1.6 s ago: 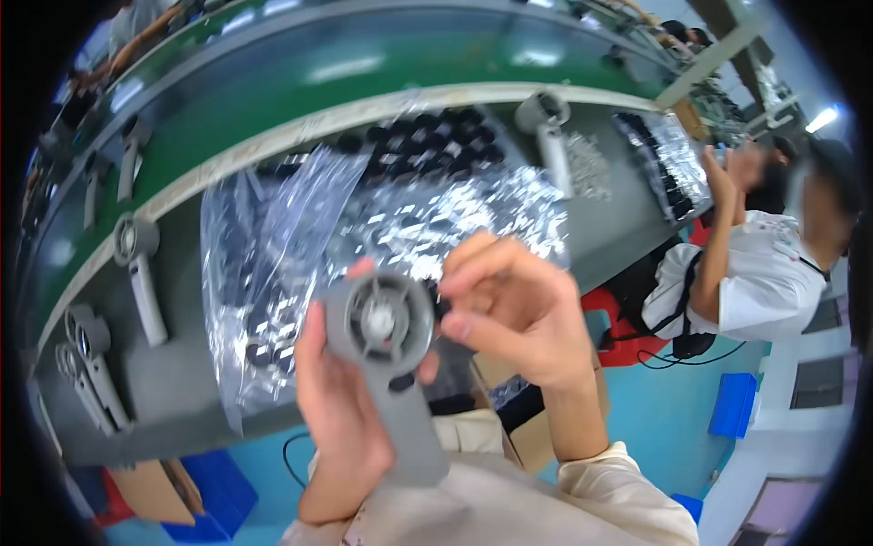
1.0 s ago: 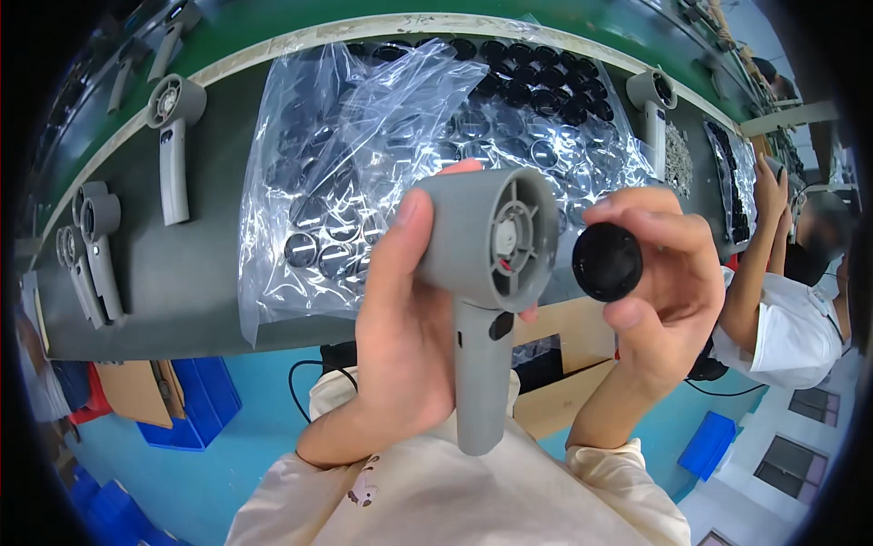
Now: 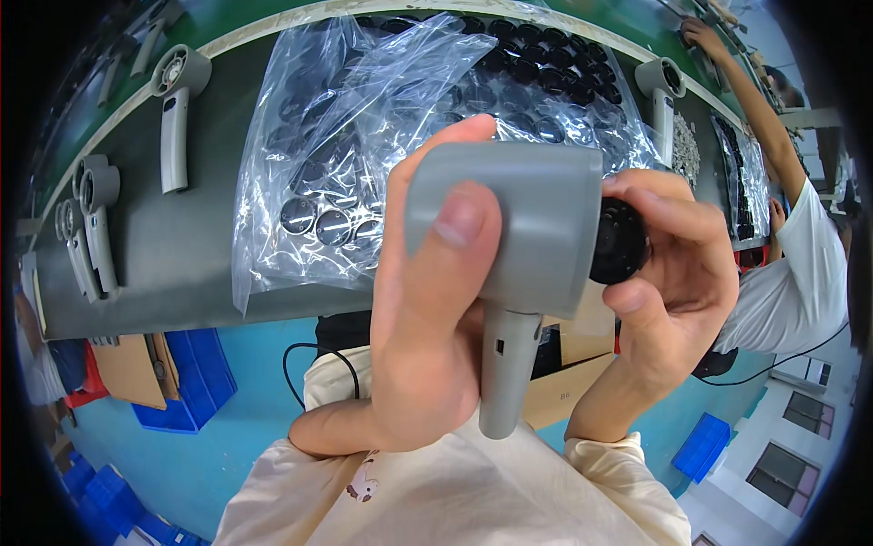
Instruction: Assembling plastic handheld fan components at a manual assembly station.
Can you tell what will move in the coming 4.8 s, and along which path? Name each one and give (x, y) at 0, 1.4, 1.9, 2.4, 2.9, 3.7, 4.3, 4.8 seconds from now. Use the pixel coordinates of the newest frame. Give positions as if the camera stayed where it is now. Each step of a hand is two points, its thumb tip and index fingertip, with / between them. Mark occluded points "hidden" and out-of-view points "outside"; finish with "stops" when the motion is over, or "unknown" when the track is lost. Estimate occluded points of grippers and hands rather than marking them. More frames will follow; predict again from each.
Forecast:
grey handheld fan body: (507, 266) (511, 254) (492, 256) (501, 255) (500, 259) (496, 249) (476, 238) (540, 230)
round black cap: (618, 240) (610, 234) (601, 227) (606, 235) (615, 233) (573, 231) (523, 198) (544, 221)
left hand: (447, 171)/(474, 127) (446, 175)/(471, 117) (344, 179)/(470, 121) (427, 183)/(458, 121) (402, 183)/(471, 123) (313, 198)/(458, 101) (354, 143)/(464, 106) (410, 200)/(421, 92)
right hand: (604, 339)/(635, 192) (575, 326)/(629, 197) (606, 322)/(623, 183) (577, 321)/(620, 191) (611, 329)/(637, 184) (549, 299)/(599, 171) (526, 260)/(568, 134) (615, 213)/(565, 120)

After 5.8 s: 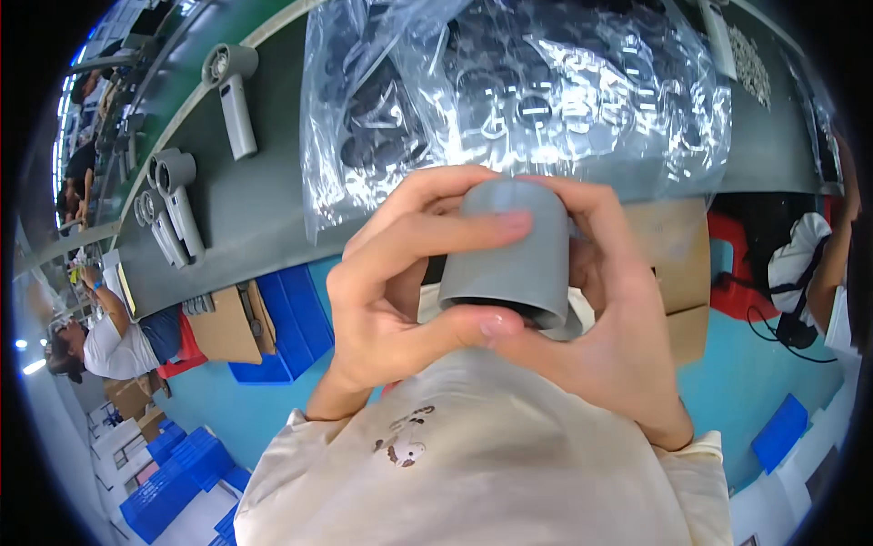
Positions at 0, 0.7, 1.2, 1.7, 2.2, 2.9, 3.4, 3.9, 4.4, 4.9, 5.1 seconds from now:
grey handheld fan body: (510, 257) (505, 340) (485, 353) (501, 360) (365, 312) (254, 310) (276, 270) (293, 283) (280, 294) (264, 400) (272, 411)
round black cap: hidden hidden hidden hidden (385, 317) (304, 327) (312, 326) (320, 326) (300, 329) (300, 396) (302, 428)
left hand: (512, 327)/(507, 221) (518, 377)/(508, 324) (503, 383)/(489, 346) (507, 389)/(499, 353) (387, 373)/(316, 327) (288, 353)/(239, 289) (304, 328)/(234, 269) (326, 345)/(255, 297) (301, 355)/(240, 311) (307, 413)/(212, 380) (317, 458)/(226, 395)
right hand: (486, 329)/(527, 188) (498, 378)/(501, 292) (487, 387)/(486, 321) (494, 390)/(491, 329) (368, 326)/(346, 220) (304, 350)/(284, 239) (302, 313)/(286, 218) (306, 333)/(296, 210) (290, 332)/(279, 233) (327, 408)/(259, 331) (312, 447)/(253, 323)

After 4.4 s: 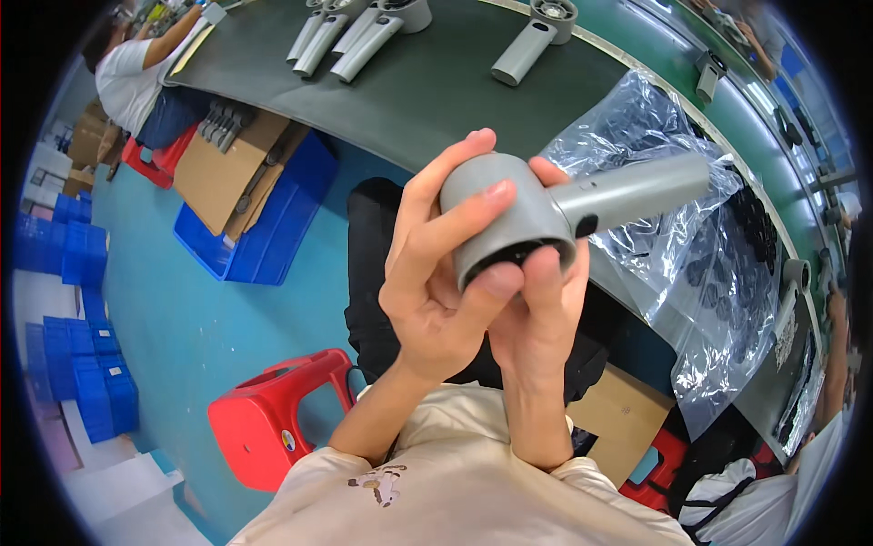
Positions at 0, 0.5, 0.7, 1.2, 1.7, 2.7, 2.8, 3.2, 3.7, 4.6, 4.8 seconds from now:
grey handheld fan body: (552, 212) (434, 287) (453, 314) (465, 257) (499, 175) (673, 238) (438, 219) (530, 285) (402, 279) (592, 311) (570, 331)
round black cap: (516, 257) (485, 327) (463, 372) (468, 286) (548, 246) (704, 163) (670, 175) (531, 228) (559, 233) (608, 243) (585, 266)
left hand: (516, 284)/(482, 167) (477, 356)/(361, 174) (479, 433)/(446, 219) (505, 323)/(478, 206) (247, 152)/(313, 161) (255, 160)/(330, 181) (255, 159)/(330, 180) (233, 178)/(307, 206) (261, 167)/(343, 196) (240, 183)/(279, 152) (454, 309)/(483, 179)
right hand: (540, 252)/(533, 164) (499, 368)/(582, 221) (459, 411)/(533, 199) (495, 308)/(527, 170) (446, 235)/(454, 218) (550, 214)/(553, 209) (420, 282)/(435, 251) (642, 264)/(434, 212) (401, 346)/(435, 207) (671, 267)/(555, 160) (652, 248)/(499, 239)

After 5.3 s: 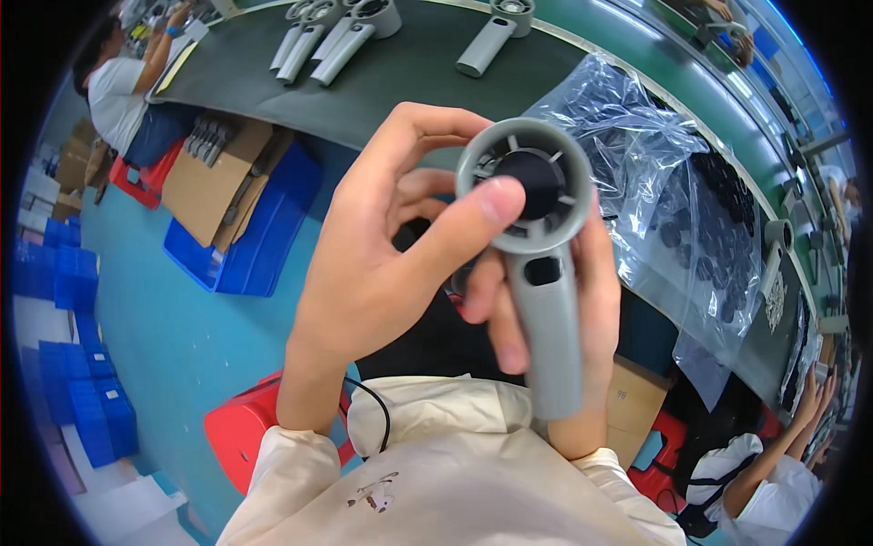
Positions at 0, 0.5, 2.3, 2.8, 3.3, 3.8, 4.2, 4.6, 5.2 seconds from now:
grey handheld fan body: (536, 239) (576, 167) hidden hidden hidden hidden hidden hidden hidden
round black cap: (529, 183) (561, 115) hidden hidden hidden hidden hidden hidden hidden
grey handheld fan body: hidden hidden (626, 85) (666, 222) (622, 196) (620, 200) (624, 212) (629, 224) (630, 237)
left hand: (498, 189)/(487, 128) (576, 116)/(572, 68) (646, 57)/(604, 30) (657, 114)/(688, 147) (562, 79)/(640, 121) (587, 101)/(645, 140) (613, 104)/(651, 151) (635, 117)/(659, 163) (635, 142)/(650, 173)
right hand: (595, 190)/(484, 189) (609, 242)/(613, 182) (809, 191)/(810, 210) (753, 228)/(749, 222) (760, 224)/(756, 213) (728, 183)/(733, 185) (664, 216)/(661, 182) (665, 210)/(666, 187) (651, 244)/(668, 205)

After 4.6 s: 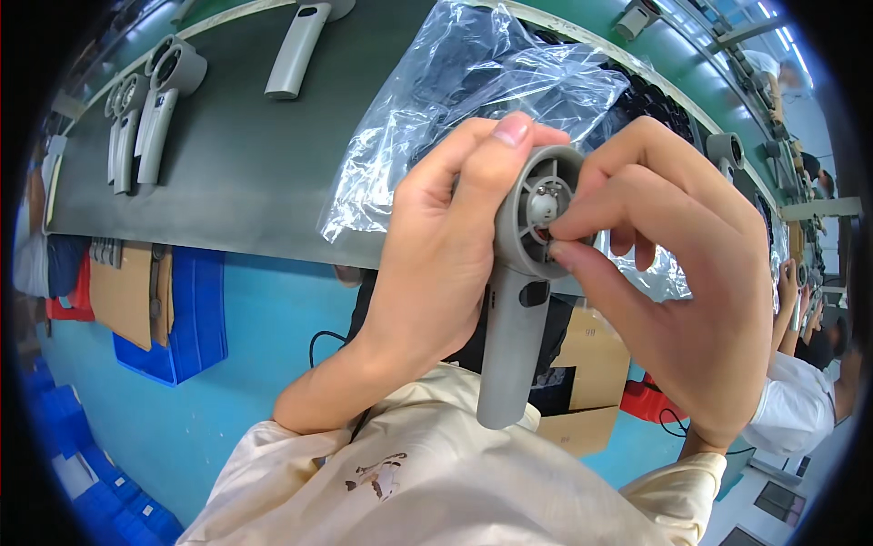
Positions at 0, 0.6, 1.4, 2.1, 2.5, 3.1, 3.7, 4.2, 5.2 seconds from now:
grey handheld fan body: (525, 266) (529, 288) (478, 271) (528, 265) (535, 254) (533, 252) (521, 257) (569, 269) (637, 287)
round black cap: hidden hidden hidden (646, 258) (623, 240) (604, 231) (565, 229) (578, 281) (537, 343)
left hand: (501, 104)/(559, 146) (510, 146)/(546, 169) (435, 138)/(490, 166) (480, 113)/(542, 138) (512, 107)/(551, 131) (521, 130)/(566, 143) (511, 144)/(551, 157) (518, 215)/(551, 185) (629, 347)/(631, 222)
right hand: (573, 257)/(568, 241) (564, 272)/(580, 220) (660, 152)/(673, 155) (661, 307)/(661, 188) (616, 306)/(649, 201) (593, 291)/(621, 197) (555, 289)/(569, 199) (563, 307)/(567, 200) (649, 373)/(675, 236)

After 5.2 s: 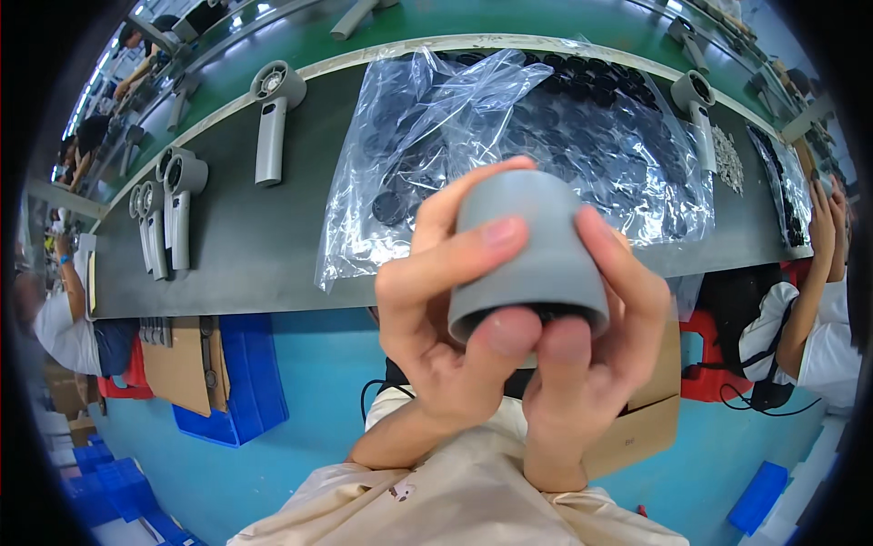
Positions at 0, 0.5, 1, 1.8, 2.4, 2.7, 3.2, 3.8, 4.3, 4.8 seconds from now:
grey handheld fan body: (527, 262) (446, 321) (443, 453) (466, 453) (452, 444) (348, 430) (266, 354) (373, 292) (367, 322) (347, 349)
round black cap: (469, 338) (456, 369) (472, 426) (483, 467) (385, 446) (333, 429) (331, 388) (333, 279) (313, 292) (295, 304)
left hand: (533, 322)/(486, 207) (462, 402)/(445, 314) (457, 477)/(457, 451) (489, 489)/(466, 432) (467, 466)/(445, 433) (280, 457)/(255, 416) (182, 386)/(214, 367) (185, 395)/(216, 366) (185, 406)/(217, 377) (190, 395)/(203, 366)
right hand: (560, 344)/(589, 199) (458, 397)/(482, 240) (444, 478)/(439, 422) (489, 471)/(450, 411) (481, 472)/(436, 406) (368, 470)/(349, 451) (309, 383)/(285, 367) (348, 350)/(336, 309) (352, 369)/(346, 340) (354, 290)/(269, 348)

